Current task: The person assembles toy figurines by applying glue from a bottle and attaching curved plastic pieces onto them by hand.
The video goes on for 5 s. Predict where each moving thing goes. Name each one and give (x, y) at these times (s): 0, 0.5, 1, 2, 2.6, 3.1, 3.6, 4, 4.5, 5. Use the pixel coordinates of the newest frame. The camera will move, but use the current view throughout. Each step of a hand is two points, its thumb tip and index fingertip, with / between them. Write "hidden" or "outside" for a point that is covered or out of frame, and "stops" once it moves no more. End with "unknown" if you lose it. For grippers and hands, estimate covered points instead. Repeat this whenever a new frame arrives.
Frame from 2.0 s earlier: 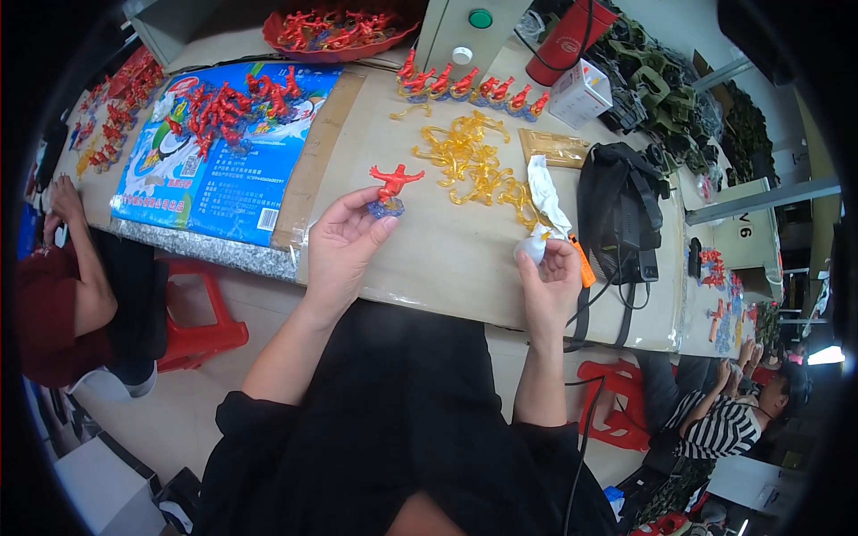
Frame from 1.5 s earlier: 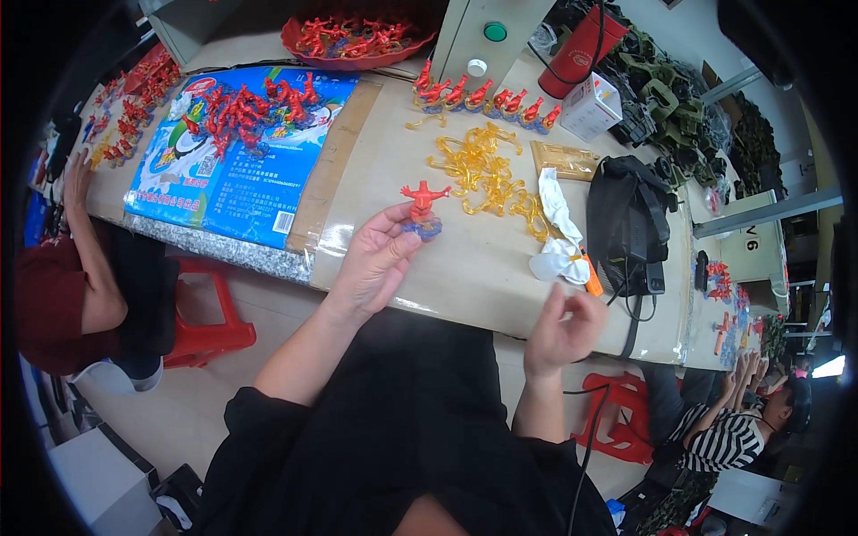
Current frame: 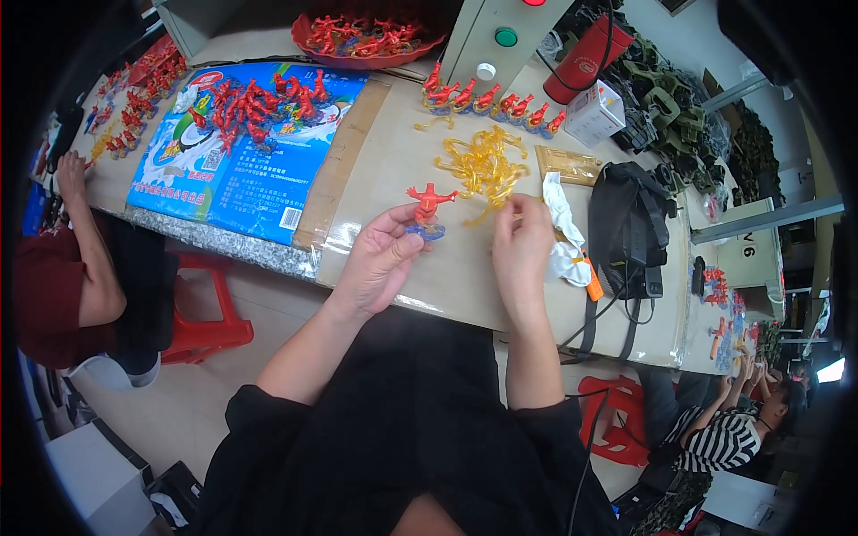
red figurine on blue base: (428, 210) (426, 209) (425, 208) (427, 209) (424, 207) (424, 206) (432, 212) (437, 218) stops
curved yellow plastic piece: hidden hidden (479, 217) (486, 210) (468, 261) (472, 259) (498, 228) (463, 222) (455, 224) (452, 228)
tangled curved yellow plastic pieces: (484, 209) (485, 210) (466, 226) (471, 214) stops
right hand: (503, 212)/(508, 208) (496, 218)/(497, 218) (478, 240)/(485, 224) (496, 221)/(500, 202) (486, 273)/(492, 259) (515, 277)/(518, 266) (507, 251)/(507, 243) (481, 236)/(478, 228) (473, 241)/(471, 233) unknown

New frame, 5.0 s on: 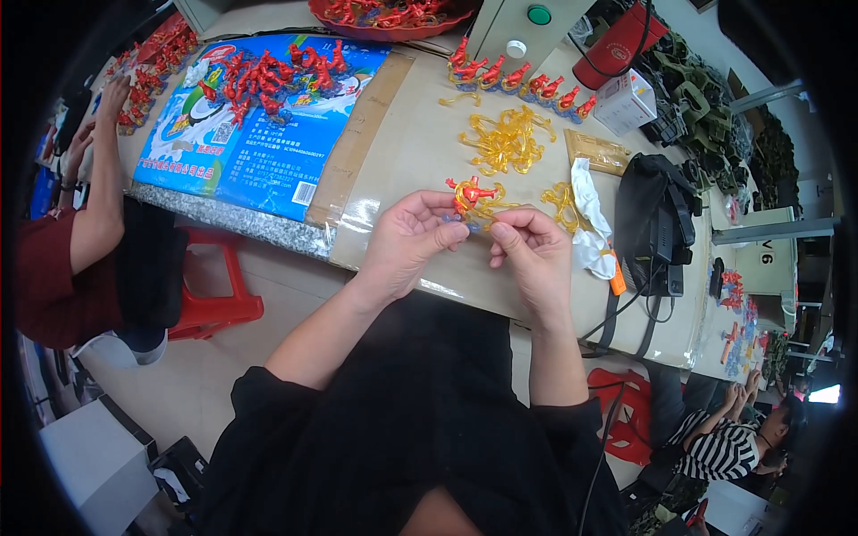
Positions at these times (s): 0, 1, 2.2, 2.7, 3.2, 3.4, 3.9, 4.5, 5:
red figurine on blue base: (466, 201) (475, 207) (474, 207) (476, 210) (474, 209) (473, 208) (473, 207) (471, 212) (473, 220)
curved yellow plastic piece: (476, 210) (468, 219) (475, 222) (473, 221) (465, 217) (467, 216) (465, 215) (457, 217) (457, 224)
left hand: (462, 229)/(460, 201) (468, 233)/(467, 207) (466, 235)/(466, 210) (466, 237)/(467, 211) (467, 236)/(468, 215) (464, 234)/(464, 213) (466, 238)/(465, 214) (461, 233)/(462, 214) (462, 239)/(472, 219)

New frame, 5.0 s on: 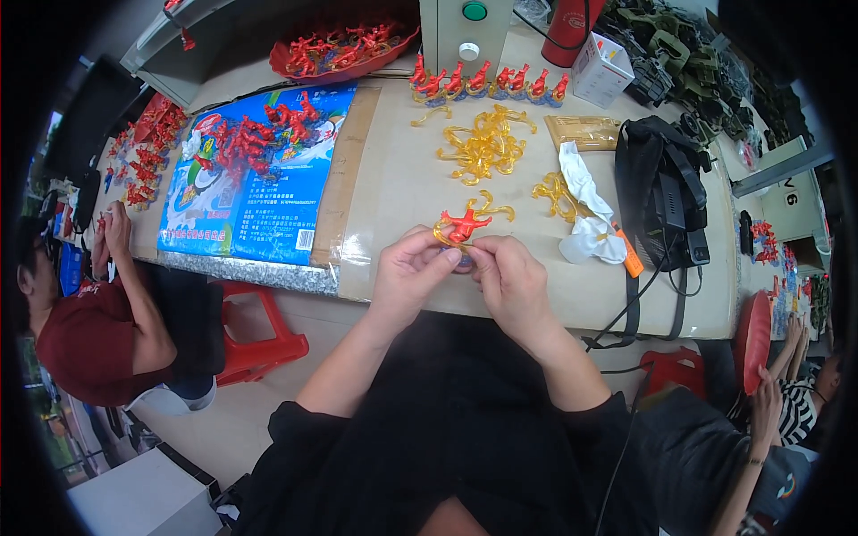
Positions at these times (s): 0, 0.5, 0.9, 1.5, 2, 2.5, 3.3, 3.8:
curved yellow plastic piece: (449, 240) (451, 246) (450, 247) (445, 248) (446, 246) (448, 249) (448, 244) (466, 232)
left hand: (455, 253)/(462, 232) (458, 262)/(464, 241) (458, 263)/(462, 245) (454, 258)/(450, 245) (454, 255)/(453, 244) (456, 257)/(455, 248) (460, 254)/(457, 243) (453, 252)/(456, 224)
right hand: (476, 256)/(480, 249) (477, 263)/(482, 256) (474, 264)/(482, 257) (479, 269)/(479, 253) (478, 265)/(475, 265) (477, 265)/(478, 268) (477, 262)/(476, 265) (474, 259)/(473, 228)

